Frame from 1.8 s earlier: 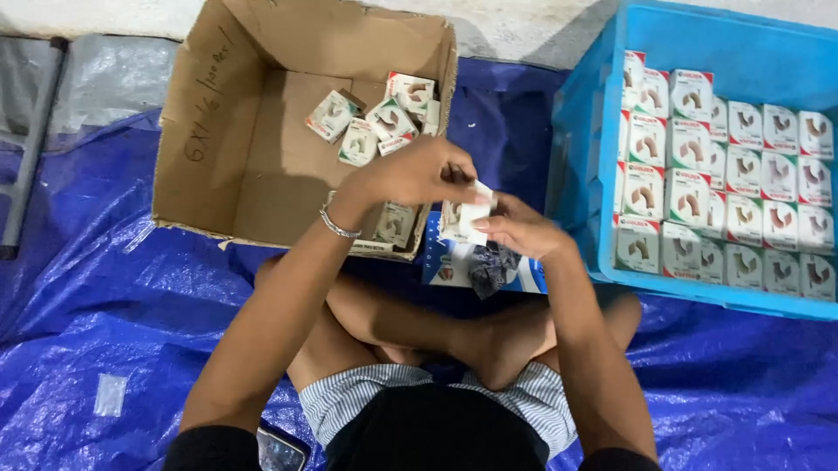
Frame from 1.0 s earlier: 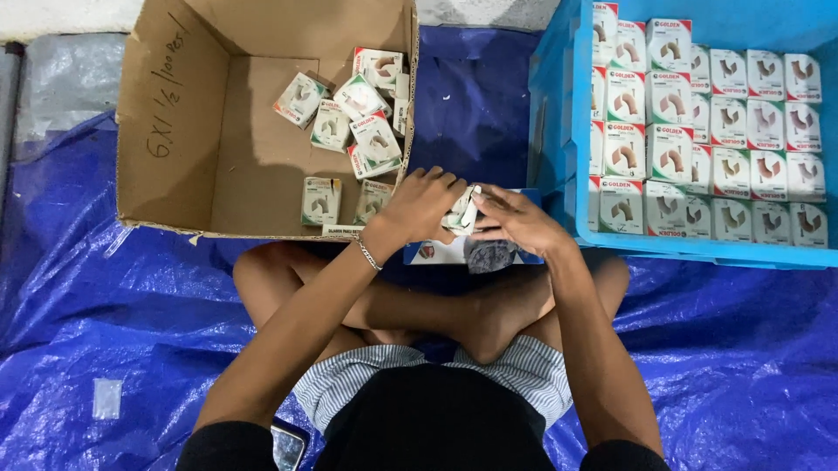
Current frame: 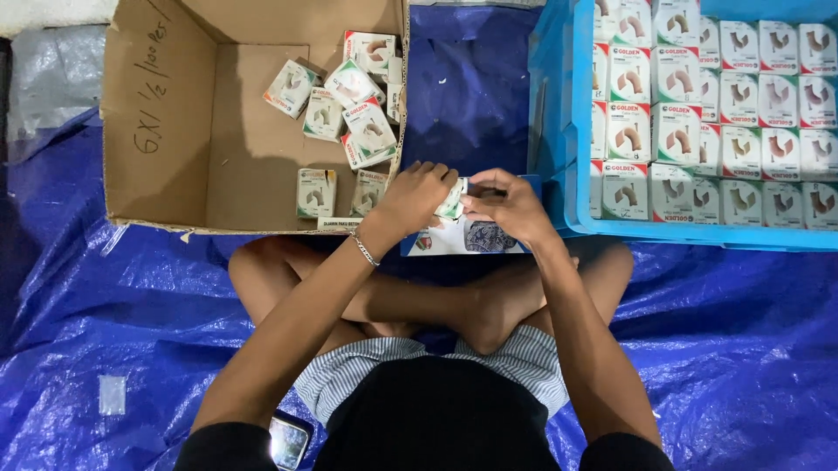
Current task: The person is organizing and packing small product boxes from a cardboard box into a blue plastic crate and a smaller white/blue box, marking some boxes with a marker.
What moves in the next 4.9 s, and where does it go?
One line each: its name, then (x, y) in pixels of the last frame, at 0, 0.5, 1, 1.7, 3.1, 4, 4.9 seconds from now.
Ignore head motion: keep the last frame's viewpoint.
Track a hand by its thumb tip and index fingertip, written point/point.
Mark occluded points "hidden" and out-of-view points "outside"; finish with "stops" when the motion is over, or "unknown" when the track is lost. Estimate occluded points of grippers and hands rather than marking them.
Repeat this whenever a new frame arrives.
small white Golden product box: (452, 200) (451, 201) (449, 202) (455, 198) (451, 220) stops
dark grey patterned cloth: (488, 237) (488, 237) (488, 237) (488, 237) (488, 237) (494, 228) (471, 216)
left hand: (435, 222)/(451, 176) (437, 220)/(450, 178) (444, 222)/(453, 178) (449, 212)/(443, 178) (443, 243)/(450, 209) (447, 250)/(458, 209) (447, 248)/(448, 206)
right hand: (464, 203)/(471, 182) (463, 194)/(462, 178) (466, 197)/(465, 187) (461, 203)/(464, 179) (461, 216)/(468, 208) (484, 244)/(505, 194) (479, 218)/(466, 188)

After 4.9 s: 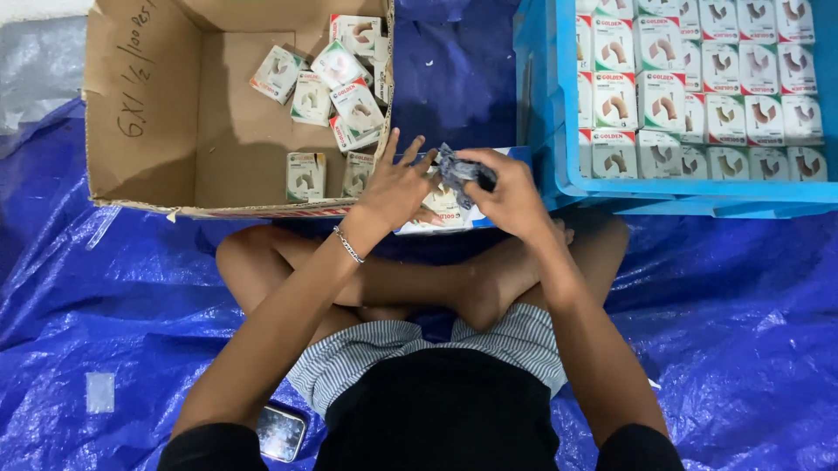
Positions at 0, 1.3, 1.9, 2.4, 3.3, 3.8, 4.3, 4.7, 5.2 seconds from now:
dark grey patterned cloth: (461, 174) (444, 185) (443, 180) (453, 182) (471, 181) (470, 210) (471, 226) (467, 183) (470, 228)
left hand: (439, 220)/(439, 179) (432, 221)/(434, 149) (434, 221)/(425, 173) stops
right hand: (469, 181)/(454, 150) (438, 194)/(440, 169) (441, 188)/(443, 163) (454, 188)/(458, 166) (468, 159)/(473, 153) (459, 191)/(463, 186) (458, 208)/(460, 199) (467, 157)/(468, 154) (459, 211)/(460, 207)

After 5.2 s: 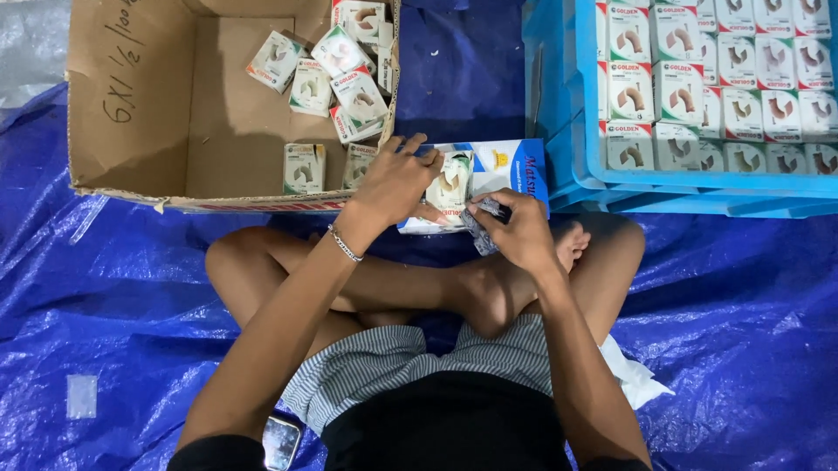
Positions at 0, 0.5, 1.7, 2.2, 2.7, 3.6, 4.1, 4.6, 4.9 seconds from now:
dark grey patterned cloth: (483, 222) (478, 187) (489, 197) (489, 167) (490, 213) (484, 220) (492, 167) (498, 196) (474, 152)
left hand: (437, 212)/(437, 165) (439, 214)/(437, 165) (433, 201)/(440, 165) (439, 206)/(440, 166) (451, 201)/(438, 165) (441, 214)/(453, 165) (442, 214)/(450, 164) (444, 216)/(454, 157) (449, 220)/(440, 137)
right hand: (469, 205)/(471, 200) (466, 175)/(468, 169) (471, 184)/(478, 173) (480, 151)/(479, 152) (475, 198)/(483, 189) (472, 198)/(477, 195) (484, 156)/(486, 160) (484, 184)/(485, 172) (468, 161)/(475, 128)

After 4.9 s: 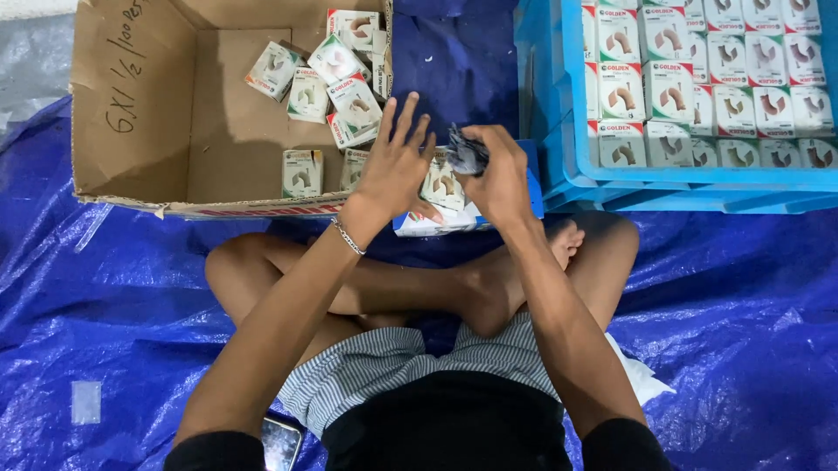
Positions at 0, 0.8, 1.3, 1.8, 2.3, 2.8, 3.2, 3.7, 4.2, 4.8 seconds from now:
dark grey patterned cloth: (465, 153) (452, 157) (459, 190) (444, 200) (439, 179) (487, 197) (479, 188) (510, 183) (452, 179) (447, 166)
left hand: (443, 220)/(432, 139) (442, 214)/(431, 150) (439, 215)/(430, 150) (436, 206)/(429, 146) (443, 212)/(426, 146) (437, 209)/(436, 138) (429, 176)/(436, 155) (443, 221)/(441, 168) (440, 212)/(438, 144) (443, 215)/(439, 143)
right hand: (459, 162)/(465, 129) (464, 176)/(448, 139) (475, 206)/(452, 173) (457, 214)/(436, 187) (453, 186)/(437, 160) (453, 198)/(481, 174) (449, 194)/(462, 161) (499, 187)/(498, 165) (456, 186)/(437, 169) (455, 185)/(428, 165)

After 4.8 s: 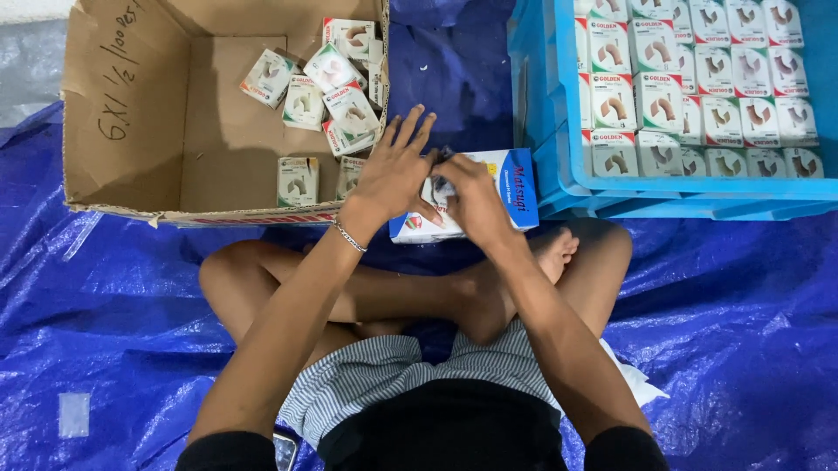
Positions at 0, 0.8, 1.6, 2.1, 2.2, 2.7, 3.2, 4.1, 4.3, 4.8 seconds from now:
small white Golden product box: (437, 191) (443, 177) (445, 176) (446, 191) (441, 193) (449, 187) (452, 181) (445, 194) (436, 195) (433, 171)
dark grey patterned cloth: (443, 175) (442, 202) (439, 197) (462, 170) (446, 175) (473, 180) (456, 206) (476, 198) stops
left hand: (439, 223)/(435, 152) (433, 214)/(430, 152) (436, 221)/(429, 153) (439, 232)/(434, 157) (440, 231)/(430, 160) (440, 231)/(432, 158) (440, 229)/(430, 160) (430, 228)/(444, 161) (419, 234)/(434, 165) (419, 216)/(428, 136)
right hand: (451, 194)/(424, 174) (432, 208)/(430, 184) (440, 216)/(434, 187) (469, 188)/(464, 163) (452, 194)/(445, 169) (471, 188)/(476, 172) (444, 219)/(448, 201) (465, 237)/(480, 154) (447, 250)/(465, 158) (440, 229)/(457, 116)

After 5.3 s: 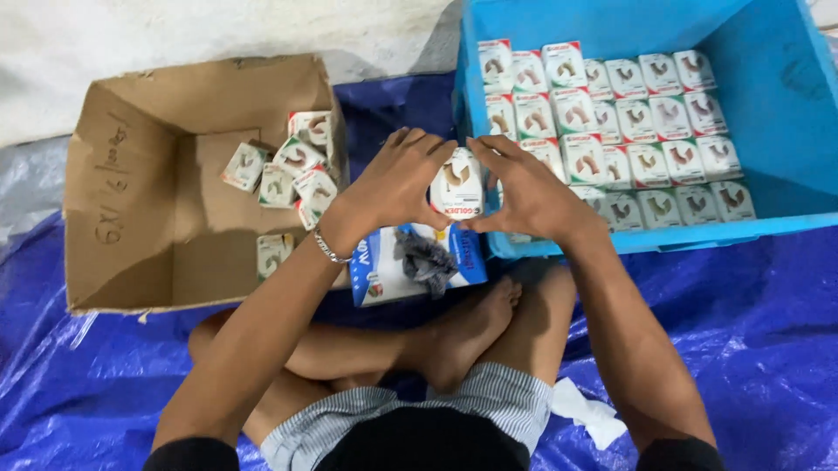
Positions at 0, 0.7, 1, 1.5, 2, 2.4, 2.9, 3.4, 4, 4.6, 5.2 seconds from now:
small white Golden product box: (457, 182) (541, 77) (540, 61) (532, 68) (528, 63) stops
small white Golden product box: (317, 191) (317, 191) (317, 191) (317, 191) (317, 191) (317, 191) (317, 191) (305, 209) (299, 198) (277, 198) (376, 249)
left hand: (446, 225)/(454, 148) (529, 107)/(534, 55) (527, 89)/(528, 52) (510, 76)/(523, 68) (509, 69)/(511, 70) (471, 109)/(461, 120) (319, 190)/(322, 184) (297, 219)/(297, 214) (290, 209)/(284, 180) (272, 232)/(267, 169) (369, 280)/(366, 222)
right hand: (473, 229)/(471, 142) (559, 101)/(552, 37) (554, 84)/(549, 24) (540, 84)/(535, 61) (525, 88)/(527, 59) (466, 125)/(469, 112) (321, 204)/(323, 192) (311, 206)/(316, 191) (318, 208)/(323, 177) (274, 236)/(290, 169) (389, 283)/(389, 203)

